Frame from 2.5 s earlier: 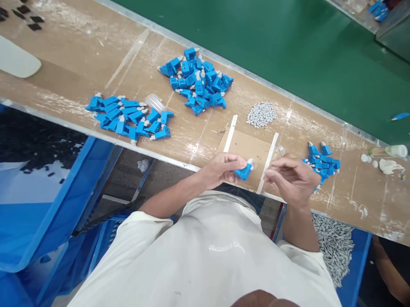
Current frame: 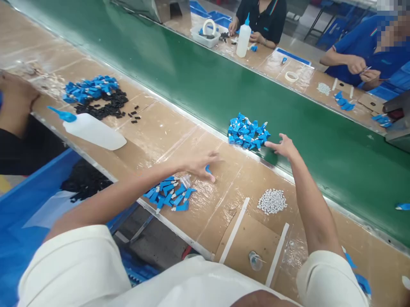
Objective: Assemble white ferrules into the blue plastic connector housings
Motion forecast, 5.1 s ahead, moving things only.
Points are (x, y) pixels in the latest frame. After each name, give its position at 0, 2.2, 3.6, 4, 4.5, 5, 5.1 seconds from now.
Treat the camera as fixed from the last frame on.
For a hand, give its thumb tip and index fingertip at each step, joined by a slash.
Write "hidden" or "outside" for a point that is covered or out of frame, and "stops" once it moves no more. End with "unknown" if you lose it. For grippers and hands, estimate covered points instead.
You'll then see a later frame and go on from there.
pile of blue connector housings: (248, 133) (206, 184) stops
blue connector housing: hidden hidden (232, 247) (231, 238) (231, 236) (231, 242) (232, 246)
thin applicator stick: hidden hidden (263, 261) (258, 255) (253, 260) (254, 262) (256, 263)
left hand: (216, 178)/(224, 157) (229, 214)/(228, 209) (235, 253)/(236, 234) (234, 244)/(235, 230) (232, 238)/(236, 227) (232, 243)/(233, 232) (232, 247)/(233, 235)
right hand: (265, 142)/(277, 134) (362, 189)/(363, 191) (259, 270)/(260, 255) (254, 260)/(254, 252) (253, 262)/(248, 258) (254, 264)/(250, 262) (260, 267)/(255, 265)

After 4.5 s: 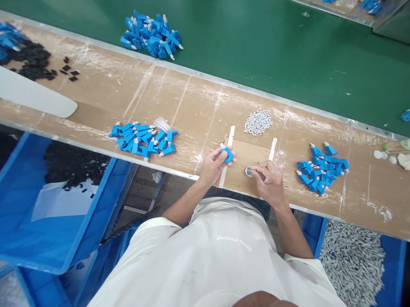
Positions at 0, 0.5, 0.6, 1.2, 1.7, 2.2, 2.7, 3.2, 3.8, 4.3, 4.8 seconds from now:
blue connector housing: (227, 154) (227, 157) (229, 157) (249, 175) (248, 177) (246, 177) (237, 175) (228, 172) (231, 170) (233, 166) (245, 165)
thin applicator stick: (252, 168) (253, 169) (255, 168) (268, 170) (260, 173) (258, 173) (265, 169) hidden hidden hidden hidden
small white ferrule: hidden hidden hidden hidden hidden hidden hidden hidden (257, 133) (259, 148) (253, 166)
left hand: (227, 151)/(231, 149) (227, 153)/(228, 152) (227, 155)/(229, 153) (250, 171)/(251, 177) (249, 171)/(250, 177) (249, 171)/(250, 177) (238, 170)/(243, 173) (230, 167)/(233, 167) (230, 165)/(234, 167) (232, 162)/(236, 163) (245, 160)/(247, 162)
right hand: (252, 169)/(248, 169) (253, 169)/(250, 171) (258, 168)/(255, 170) (280, 170)/(278, 168) (272, 175)/(269, 172) (268, 175)/(262, 173) (275, 170)/(272, 167) (272, 148)/(270, 141) (256, 134)/(256, 140) (257, 145)/(259, 143) (255, 166)/(256, 164)

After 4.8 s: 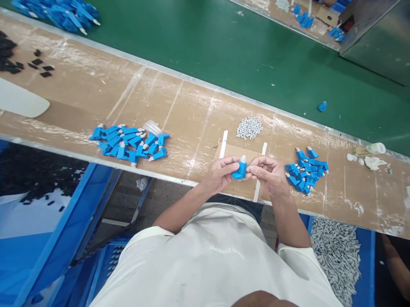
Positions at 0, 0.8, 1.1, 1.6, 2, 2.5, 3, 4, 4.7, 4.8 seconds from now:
blue connector housing: (240, 169) (238, 169) (237, 170) (243, 173) (240, 174) (205, 126) (199, 123) (198, 113) stops
blue connector housing: (322, 107) (322, 107) (322, 107) (322, 107) (322, 107) (322, 107) (298, 92) (280, 138) (232, 154) (231, 156)
left hand: (241, 164)/(241, 166) (238, 165)/(241, 164) (237, 168)/(240, 166) (244, 170)/(245, 169) (242, 172)/(243, 172) (206, 123)/(205, 126) (204, 121)/(201, 126) (274, 135)/(279, 128) (224, 143)/(220, 143) (226, 148)/(221, 147)
right hand: (250, 169)/(250, 168) (242, 167)/(244, 167) (240, 169)/(244, 169) (249, 172)/(253, 173) (246, 173)/(250, 175) (284, 150)/(281, 167) (289, 99)/(297, 96) (275, 134)/(269, 128) (255, 171)/(255, 165) (248, 173)/(248, 168)

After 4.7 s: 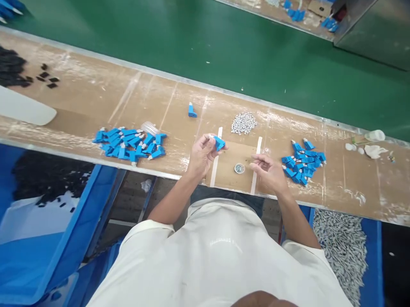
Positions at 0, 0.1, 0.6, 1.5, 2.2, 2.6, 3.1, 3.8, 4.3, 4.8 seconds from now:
blue connector housing: (218, 143) (218, 146) (216, 148) (218, 158) (223, 164) (222, 165) (217, 166) (210, 156) (206, 147) (212, 149)
thin applicator stick: (249, 159) (245, 163) (239, 165) (244, 166) (241, 165) (240, 166) (239, 168) hidden hidden hidden
small white ferrule: hidden hidden hidden hidden hidden hidden hidden hidden (240, 133) (244, 162)
left hand: (215, 136)/(213, 138) (217, 141)/(215, 142) (215, 144)/(215, 145) (225, 156)/(229, 156) (233, 165)/(235, 167) (233, 166)/(235, 168) (230, 167)/(235, 169) (219, 166)/(225, 168) (221, 166)/(226, 168) (223, 162)/(229, 164)
right hand: (249, 163)/(250, 158) (243, 166)/(244, 161) (238, 168)/(237, 168) (247, 164)/(246, 166) (251, 166)/(249, 165) (248, 168)/(246, 167) (246, 170)/(242, 170) (254, 143)/(251, 141) (241, 135)/(240, 139) (243, 156)/(244, 157)

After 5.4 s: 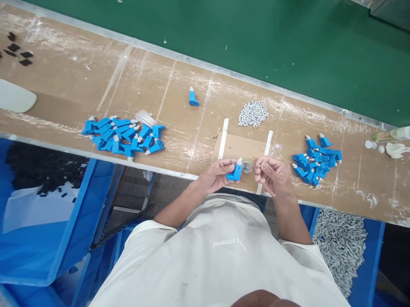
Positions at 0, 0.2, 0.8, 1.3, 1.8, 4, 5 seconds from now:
blue connector housing: (236, 172) (236, 172) (237, 176) (238, 177) (238, 175) (240, 176) (188, 104)
small white ferrule: (258, 169) (257, 171) (248, 177) (242, 175) (241, 173) hidden hidden
left hand: (236, 167)/(240, 166) (237, 168)/(238, 168) (237, 172)/(238, 170) (237, 176)/(240, 170) (239, 174)/(240, 170) (243, 171)/(237, 175) (191, 102)/(178, 105)
right hand: (261, 164)/(255, 168) (259, 165)/(255, 168) (249, 177)/(249, 175) (243, 175)/(244, 175) (240, 174)/(244, 175) (252, 178)/(237, 166) (316, 151)/(313, 148)

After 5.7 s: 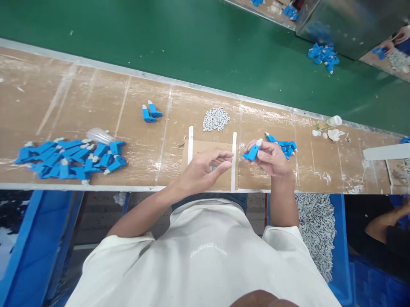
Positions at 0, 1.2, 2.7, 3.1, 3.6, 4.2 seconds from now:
blue connector housing: (252, 152) (187, 149) (207, 170) (209, 171) stops
thin applicator stick: hidden (220, 162) (225, 164) (218, 167) (216, 166) (219, 170)
left hand: (235, 166)/(233, 158) (181, 142)/(187, 138) (205, 166)/(211, 165) (206, 168)/(212, 166) (207, 169)/(212, 166) (206, 171)/(211, 167)
right hand: (258, 152)/(249, 153) (220, 164)/(221, 160) (233, 163)/(232, 162) (228, 168)/(224, 168) (225, 168)/(219, 168) (230, 172)/(225, 172)

